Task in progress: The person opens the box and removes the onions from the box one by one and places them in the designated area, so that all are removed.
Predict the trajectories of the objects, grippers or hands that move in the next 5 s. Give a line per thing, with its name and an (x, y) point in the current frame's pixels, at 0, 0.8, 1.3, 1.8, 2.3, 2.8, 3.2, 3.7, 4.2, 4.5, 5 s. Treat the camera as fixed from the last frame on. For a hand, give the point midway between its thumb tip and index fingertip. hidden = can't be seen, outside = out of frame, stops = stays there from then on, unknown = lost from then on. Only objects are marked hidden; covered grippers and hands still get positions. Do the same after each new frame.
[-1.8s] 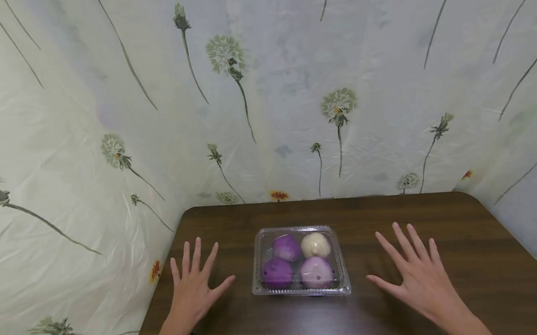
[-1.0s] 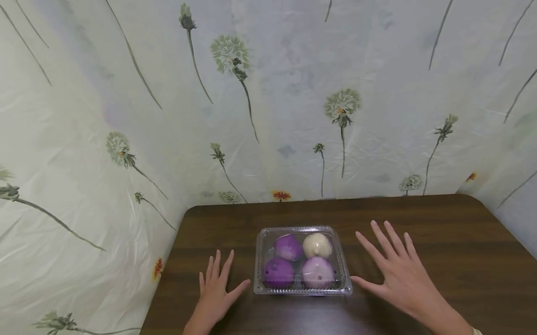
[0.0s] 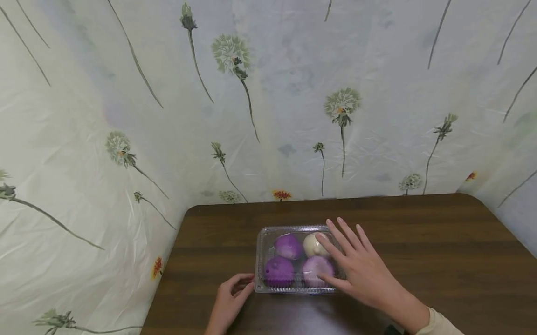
clear plastic clamshell box: (302, 261) (302, 261) (302, 261) (302, 262) (302, 262) (301, 263) (301, 262) (300, 260) (299, 260) (299, 255) (298, 249)
left hand: (267, 275) (268, 281) (267, 281) (267, 283) stops
right hand: (326, 251) (291, 267) (273, 273) (267, 274) (269, 272) (268, 274) (267, 273) (283, 255) (331, 220) (342, 202) (338, 199)

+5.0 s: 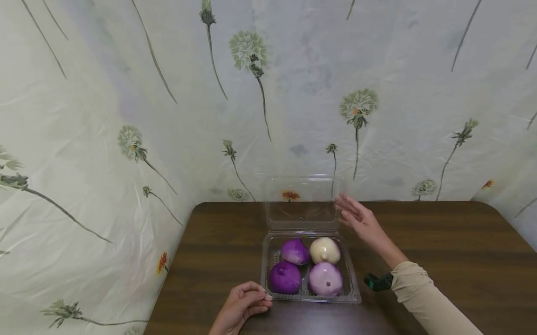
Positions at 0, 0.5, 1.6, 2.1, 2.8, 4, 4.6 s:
right hand: (349, 202) (345, 212) (346, 220) (348, 217) (316, 244) (310, 257) (306, 251)

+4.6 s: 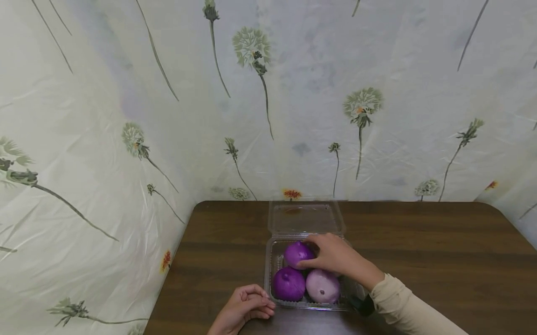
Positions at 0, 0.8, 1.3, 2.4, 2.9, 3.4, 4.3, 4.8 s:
dark purple onion: (300, 256) (307, 251) (316, 246) (354, 242) (369, 245) (380, 250) stops
right hand: (308, 251) (318, 247) (328, 244) (368, 242) (382, 244) (392, 248) stops

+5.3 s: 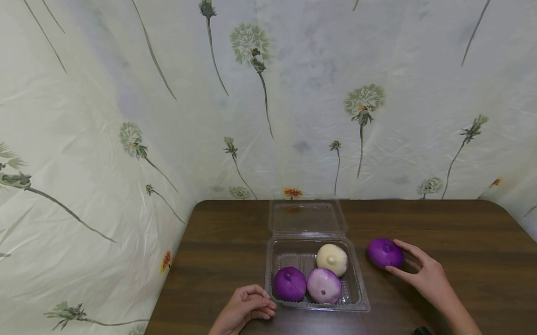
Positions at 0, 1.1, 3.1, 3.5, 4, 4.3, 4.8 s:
right hand: (394, 250) (390, 239) (299, 269) (297, 273) stops

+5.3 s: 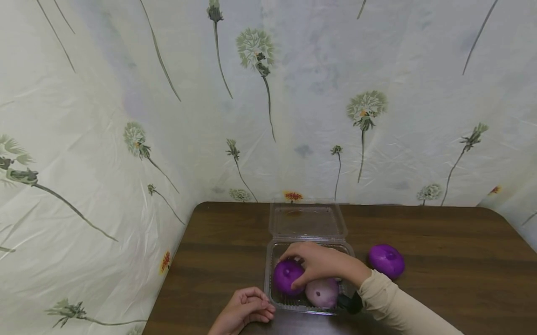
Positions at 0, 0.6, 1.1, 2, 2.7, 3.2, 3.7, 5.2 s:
dark purple onion: (289, 277) (298, 263) (313, 256) (357, 247) (400, 250) (426, 255) (434, 261) (437, 263)
right hand: (295, 271) (304, 257) (320, 251) (365, 243) (409, 242) (433, 247) (444, 251) (446, 253)

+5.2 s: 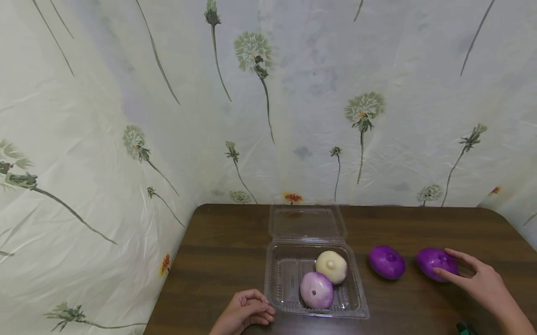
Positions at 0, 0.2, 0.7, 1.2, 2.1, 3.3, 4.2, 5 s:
right hand: (446, 254) (446, 254) (446, 256) (445, 255) (421, 243) (339, 269) (322, 286) (320, 285)

